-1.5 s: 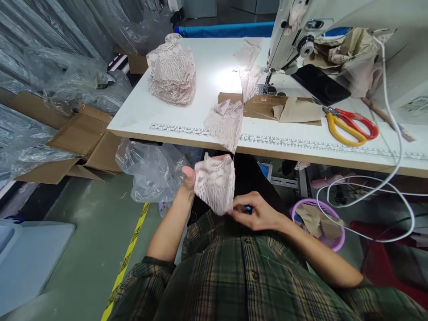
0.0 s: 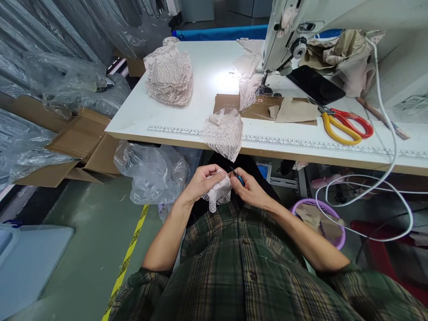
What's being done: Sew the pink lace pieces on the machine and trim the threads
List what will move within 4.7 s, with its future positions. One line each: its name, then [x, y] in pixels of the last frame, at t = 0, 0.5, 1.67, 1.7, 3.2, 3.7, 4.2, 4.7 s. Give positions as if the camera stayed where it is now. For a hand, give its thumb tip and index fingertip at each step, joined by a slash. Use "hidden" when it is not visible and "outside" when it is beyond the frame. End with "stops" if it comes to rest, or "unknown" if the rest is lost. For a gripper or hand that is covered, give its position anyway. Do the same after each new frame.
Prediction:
blue thread snips: [238, 177] [258, 168] [231, 183] [230, 182] [230, 208] [243, 219] [229, 186] [231, 187]
pink lace piece: [224, 133] [224, 133] [214, 201] [214, 201] hidden hidden hidden hidden
pink lace piece: [249, 91] [249, 91] [249, 91] [249, 91] [221, 188] [223, 221] [222, 212] [220, 209]
left hand: [228, 175]/[224, 180] [233, 159]/[236, 168] [225, 188]/[225, 188] [225, 187]/[226, 189] [199, 175]/[220, 163] [227, 201]/[227, 197] [227, 196]/[226, 198] [226, 192]/[223, 196]
right hand: [227, 181]/[232, 186] [246, 167]/[248, 172] [231, 179]/[231, 194] [228, 180]/[230, 194] [216, 215]/[226, 221] [230, 230]/[229, 229] [228, 184]/[231, 198] [225, 191]/[228, 197]

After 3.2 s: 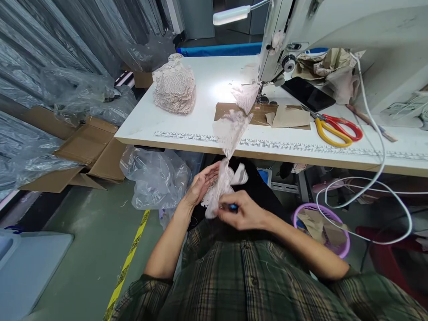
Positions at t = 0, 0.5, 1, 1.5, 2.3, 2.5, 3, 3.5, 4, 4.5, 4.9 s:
blue thread snips: [231, 207] [243, 217] [230, 187] [232, 188] [256, 174] [248, 193] [240, 191] [232, 194] [229, 195] [226, 197] [234, 195]
pink lace piece: [222, 185] [224, 215] [223, 209] [221, 208] [213, 189] [213, 189] hidden hidden hidden hidden hidden
pink lace piece: [231, 130] [231, 130] [231, 130] [231, 130] [239, 168] [235, 196] [229, 210] [227, 211] [224, 209] [220, 208] [219, 202]
left hand: [201, 176]/[221, 166] [228, 200]/[228, 198] [228, 195]/[227, 198] [227, 192]/[224, 197] [250, 205]/[242, 212] [233, 187]/[231, 174] [229, 199]/[227, 198] [230, 201]/[230, 202] [228, 200]/[224, 207] [229, 203]/[222, 210] [222, 186]/[223, 187]
right hand: [217, 214]/[227, 219] [231, 228]/[230, 227] [229, 184]/[232, 199] [226, 192]/[229, 198] [244, 174]/[249, 172] [239, 195]/[233, 193] [243, 190]/[236, 202] [231, 194]/[237, 206] [229, 195]/[235, 205] [226, 196]/[235, 204] [225, 203]/[231, 199]

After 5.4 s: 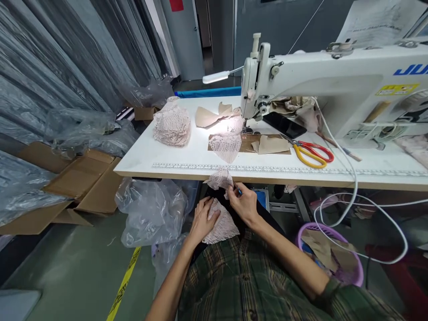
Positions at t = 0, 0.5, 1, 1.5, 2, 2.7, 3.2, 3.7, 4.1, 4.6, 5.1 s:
blue thread snips: [238, 191] [239, 232] [234, 210] [222, 212] [225, 212] [236, 216] [237, 202] [234, 207] [223, 196] [223, 199] [236, 212]
pink lace piece: [220, 179] [215, 235] [216, 232] [214, 234] [212, 227] [218, 224] [216, 228] hidden hidden hidden hidden
pink lace piece: [227, 146] [227, 146] [227, 146] [227, 146] [227, 146] [227, 146] [212, 185] [217, 218] [215, 218] [214, 218] [216, 222]
left hand: [218, 211]/[216, 199] [220, 214]/[232, 205] [219, 219]/[217, 226] [217, 221]/[220, 220] [217, 218]/[218, 221] [219, 211]/[218, 202] [198, 200]/[217, 192] [224, 202]/[222, 194] [223, 202]/[221, 204] [223, 203]/[220, 207] [221, 207]/[218, 201]
right hand: [228, 187]/[229, 192] [227, 239]/[235, 246] [234, 218]/[228, 221] [223, 211]/[222, 224] [222, 210]/[221, 222] [225, 218]/[231, 216] [222, 205]/[227, 212] [231, 209]/[229, 215] [222, 194]/[226, 206] [222, 199]/[229, 210] [225, 217]/[232, 214]

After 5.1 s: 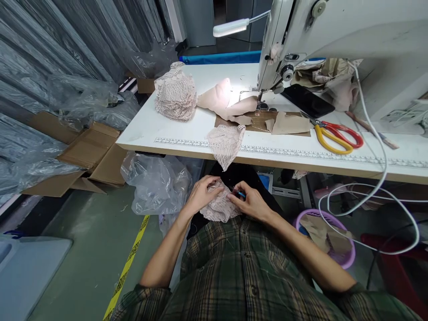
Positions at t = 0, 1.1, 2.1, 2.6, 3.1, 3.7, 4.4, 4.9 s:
blue thread snips: [239, 193] [248, 171] [248, 123] [265, 135] [271, 128] [246, 160] [264, 164] [297, 122]
pink lace piece: [226, 144] [229, 191] [219, 179] [217, 177] [231, 168] [228, 176] [224, 179] [214, 175]
beige fabric scrap: [226, 101] [211, 139] [224, 121] [229, 128] [239, 121] [245, 127] stops
left hand: [224, 187]/[222, 182] [223, 183]/[221, 171] [229, 164]/[228, 165] [229, 165]/[229, 152] [240, 161]/[242, 145] [243, 166]/[248, 148] [240, 172]/[243, 154] [214, 162]/[214, 135]
right hand: [228, 198]/[235, 195] [234, 171]/[231, 177] [237, 121]/[229, 115] [251, 132]/[239, 126] [260, 125]/[249, 116] [249, 160]/[245, 173] [242, 173]/[248, 159] [272, 118]/[272, 131]

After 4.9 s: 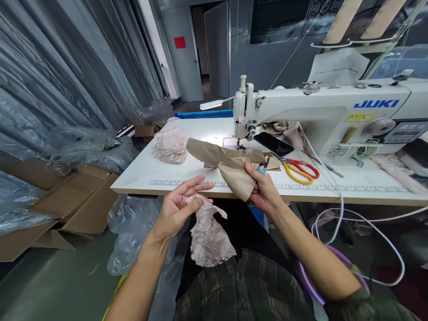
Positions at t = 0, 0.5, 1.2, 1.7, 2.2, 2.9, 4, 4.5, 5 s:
blue thread snips: [263, 166] hidden hidden [231, 212] [227, 216] [234, 234] [286, 171] [288, 171] [283, 169]
pink lace piece: [206, 212] [207, 200] [210, 206] [217, 235] [214, 235] [217, 243] hidden hidden hidden
beige fabric scrap: [229, 166] [229, 156] [236, 158] stops
left hand: [205, 201]/[204, 178] [208, 184]/[203, 163] [213, 192]/[208, 172] [229, 219]/[223, 193] [227, 222]/[224, 196] [219, 239]/[207, 220] [175, 131]/[164, 124] [186, 141]/[180, 132] [191, 139]/[183, 131]
right hand: [245, 164]/[249, 172] [245, 158]/[256, 170] [248, 163]/[257, 172] [236, 209]/[232, 223] [226, 215]/[234, 228] [225, 240]/[234, 240] [272, 167]/[279, 175] stops

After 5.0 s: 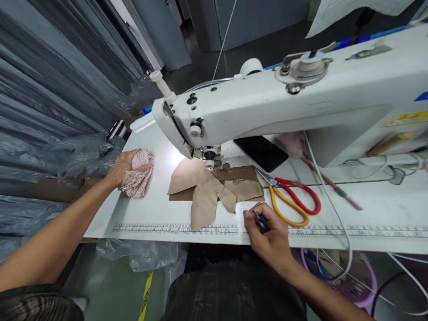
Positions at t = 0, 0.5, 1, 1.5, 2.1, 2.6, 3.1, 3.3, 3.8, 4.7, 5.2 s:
blue thread snips: [259, 221] [252, 201] [240, 170] [250, 176] [253, 177] [239, 187] [243, 182] stops
beige fabric scrap: [202, 189] [202, 189] [203, 188] [191, 178] [190, 180] [189, 179] [191, 177] [191, 177] [193, 178] [191, 178] [186, 169]
right hand: [246, 217]/[253, 227] [249, 212]/[252, 195] [238, 180]/[236, 166] [242, 180]/[244, 173] [244, 180]/[245, 177] [227, 186]/[223, 179] [202, 178]/[205, 182] [201, 173]/[207, 177] [208, 184]/[208, 190] [201, 220]/[202, 210] [197, 193]/[195, 187]

